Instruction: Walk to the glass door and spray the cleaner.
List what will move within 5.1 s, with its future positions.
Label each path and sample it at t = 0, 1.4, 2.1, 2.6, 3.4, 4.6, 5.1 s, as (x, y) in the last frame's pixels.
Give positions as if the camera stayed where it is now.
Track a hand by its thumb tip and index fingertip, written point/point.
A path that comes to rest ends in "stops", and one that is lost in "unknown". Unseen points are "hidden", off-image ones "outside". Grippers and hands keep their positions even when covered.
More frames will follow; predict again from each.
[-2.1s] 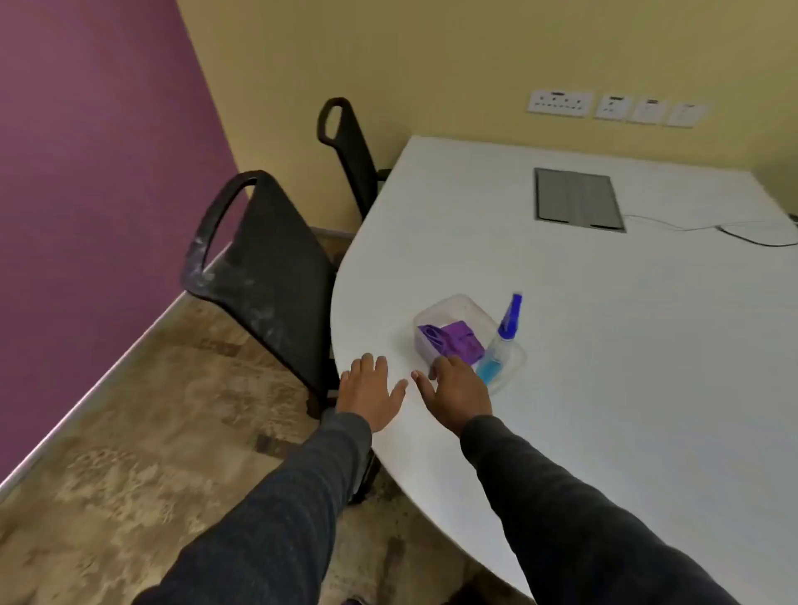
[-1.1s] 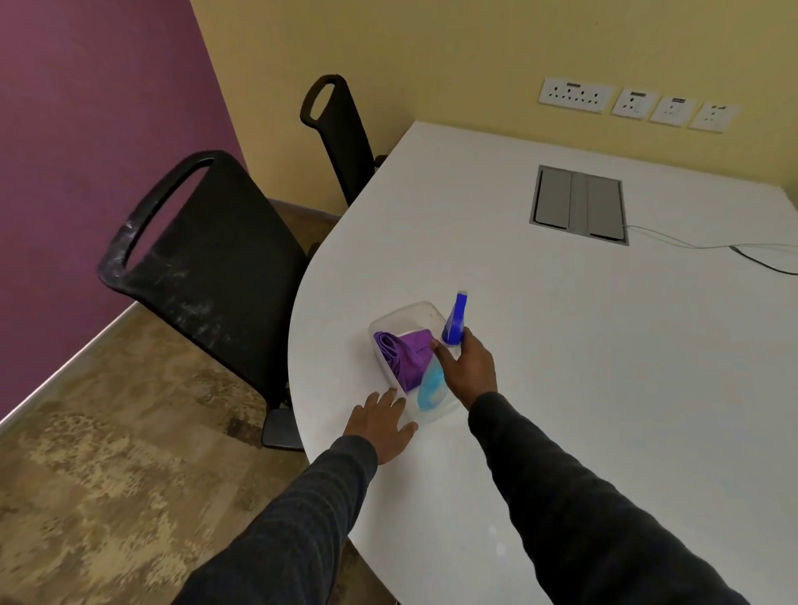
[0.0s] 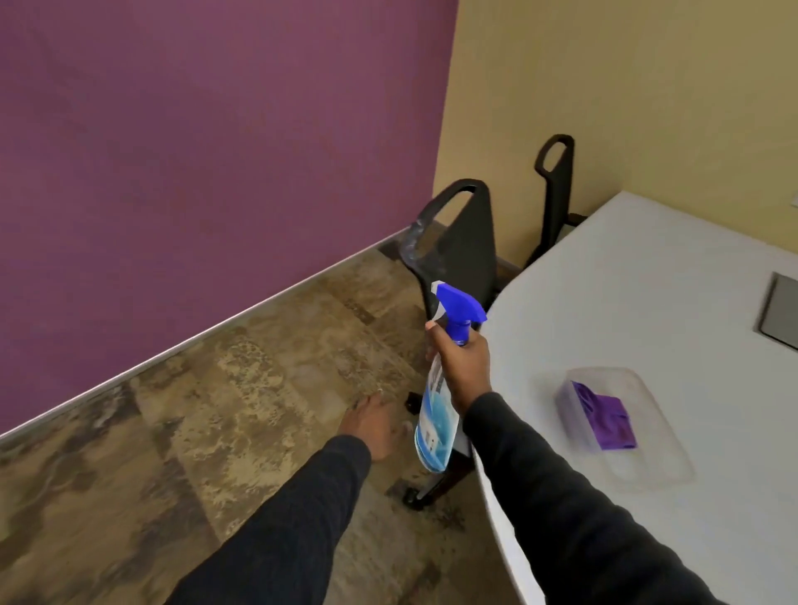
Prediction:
spray bottle of blue cleaner: (446, 380) outside hidden hidden hidden hidden hidden
left hand: (404, 423)/(393, 401) outside unknown
right hand: (430, 325)/(433, 344) outside unknown

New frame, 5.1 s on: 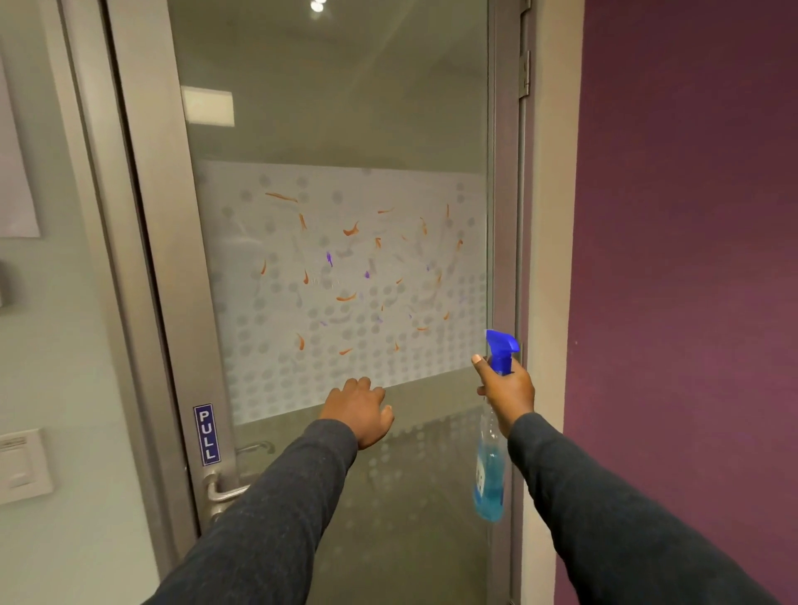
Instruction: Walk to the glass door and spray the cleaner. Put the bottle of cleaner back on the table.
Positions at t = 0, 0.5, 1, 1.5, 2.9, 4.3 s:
spray bottle of blue cleaner: (494, 427) (465, 561) outside hidden hidden hidden
left hand: (387, 404)/(375, 395) (387, 492)/(377, 477) outside unknown
right hand: (478, 359)/(485, 371) (459, 450)/(468, 471) outside unknown

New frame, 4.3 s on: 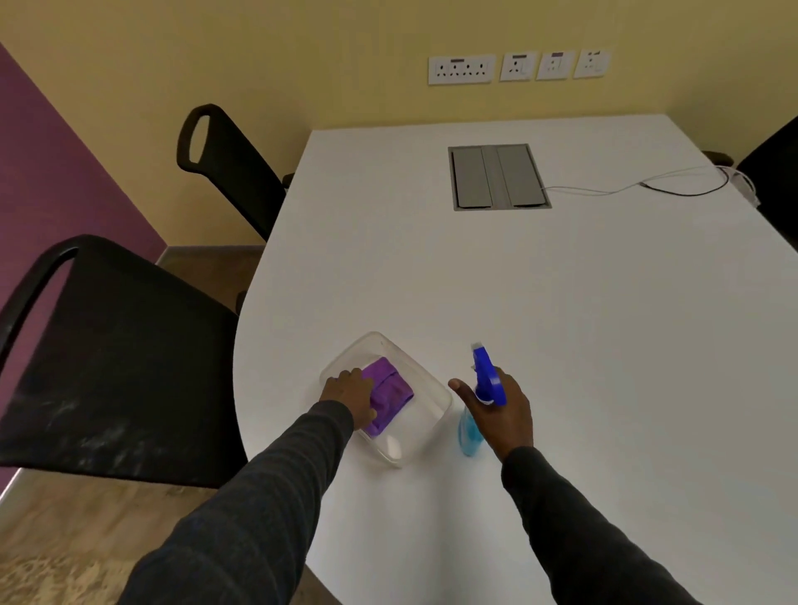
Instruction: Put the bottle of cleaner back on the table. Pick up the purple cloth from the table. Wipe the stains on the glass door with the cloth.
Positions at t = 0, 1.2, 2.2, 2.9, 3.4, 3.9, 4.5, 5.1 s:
purple cloth: (384, 394) (381, 391) outside hidden hidden hidden hidden hidden
left hand: (376, 409)/(366, 386) (369, 365)/(365, 361) outside unknown
right hand: (456, 383)/(475, 377) (405, 437)/(418, 443) (39, 578)/(68, 562) outside unknown

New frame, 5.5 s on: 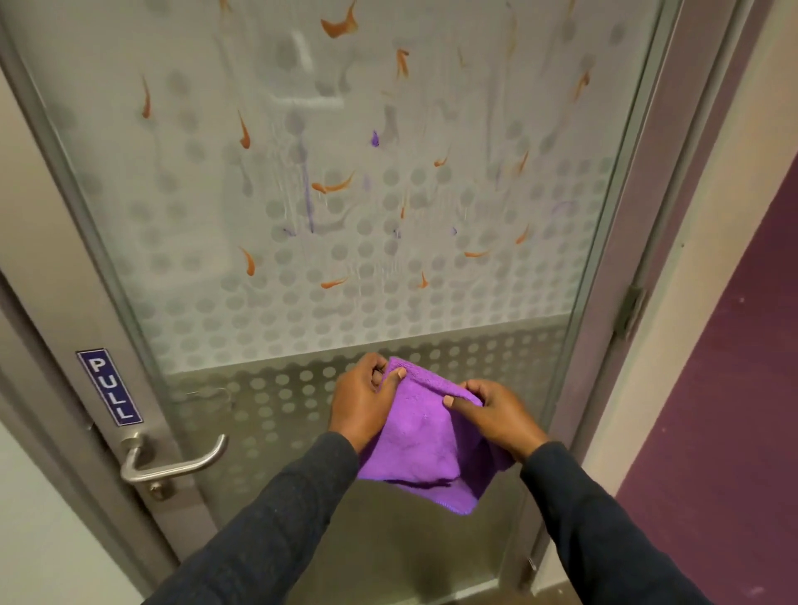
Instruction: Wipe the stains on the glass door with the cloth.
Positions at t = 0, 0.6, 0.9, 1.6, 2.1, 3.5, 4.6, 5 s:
purple cloth: (426, 435) (445, 327) (456, 324) (271, 347) (393, 308) (471, 275) (529, 251) (570, 240)
left hand: (400, 367)/(389, 380) (405, 284)/(405, 286) (335, 346)/(331, 333) (193, 339)/(170, 294) (224, 292)/(203, 239) (234, 294)/(207, 235) stops
right hand: (446, 401)/(459, 414) (419, 307)/(470, 287) (439, 279)/(493, 283) (224, 313)/(292, 286) (362, 265)/(418, 248) (444, 226)/(508, 223) (514, 203)/(557, 194) (571, 191)/(615, 190)

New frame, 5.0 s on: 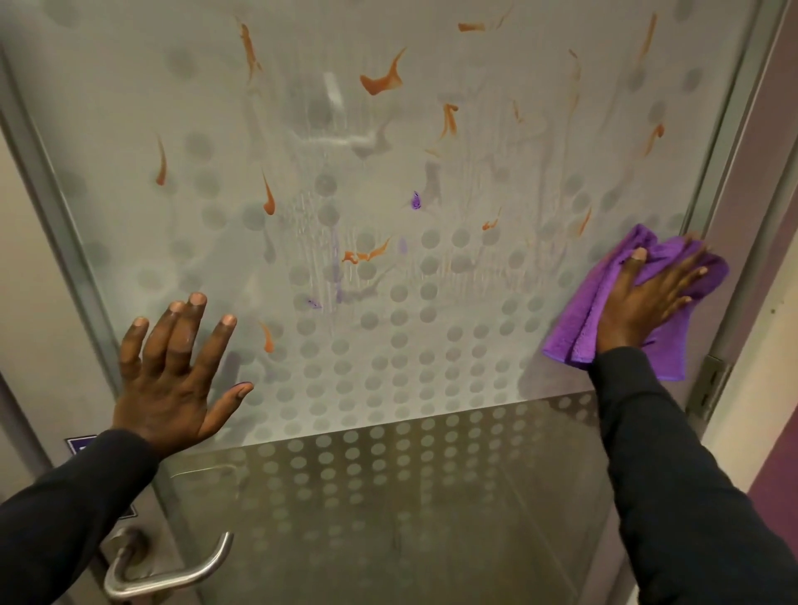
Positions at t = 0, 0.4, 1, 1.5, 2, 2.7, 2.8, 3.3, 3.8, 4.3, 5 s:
purple cloth: (637, 306) (468, 320) (408, 271) (379, 320) (354, 366) (391, 325) (409, 268) (372, 306) (319, 282) (273, 140) (226, 167)
left hand: (248, 372)/(224, 308) (248, 373)/(223, 308) (246, 372)/(224, 309) (244, 371)/(223, 308) (242, 373)/(222, 309) (242, 372)/(219, 309) (244, 372)/(220, 308) (243, 373)/(222, 309) (228, 384)/(219, 315) (68, 105)/outside (23, 82)/outside
right hand: (639, 251)/(691, 250) (434, 265)/(494, 237) (350, 226)/(423, 180) (328, 307)/(343, 243) (290, 380)/(286, 319) (325, 324)/(336, 258) (345, 241)/(386, 182) (309, 309)/(315, 241) (252, 301)/(252, 211) (175, 147)/(188, 22) (150, 187)/(104, 86)

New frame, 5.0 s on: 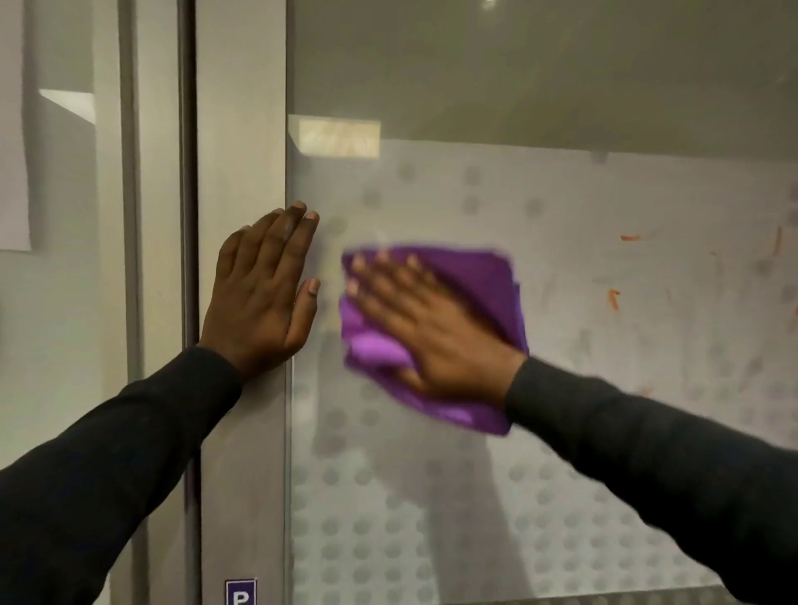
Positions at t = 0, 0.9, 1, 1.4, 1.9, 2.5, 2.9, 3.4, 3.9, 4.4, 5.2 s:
purple cloth: (436, 336) (474, 348) (477, 349) (438, 439) (588, 320) (668, 388) (612, 477) (696, 267) (702, 268) (617, 347) outside
left hand: (315, 276)/(303, 210) (316, 279)/(304, 213) (317, 277)/(305, 213) (318, 279)/(308, 213) (334, 288)/(317, 221) (514, 315)/(516, 254) (513, 315)/(515, 254) (513, 315)/(514, 254) (513, 313)/(514, 254) (554, 315)/(545, 255) (633, 324)/(630, 267)

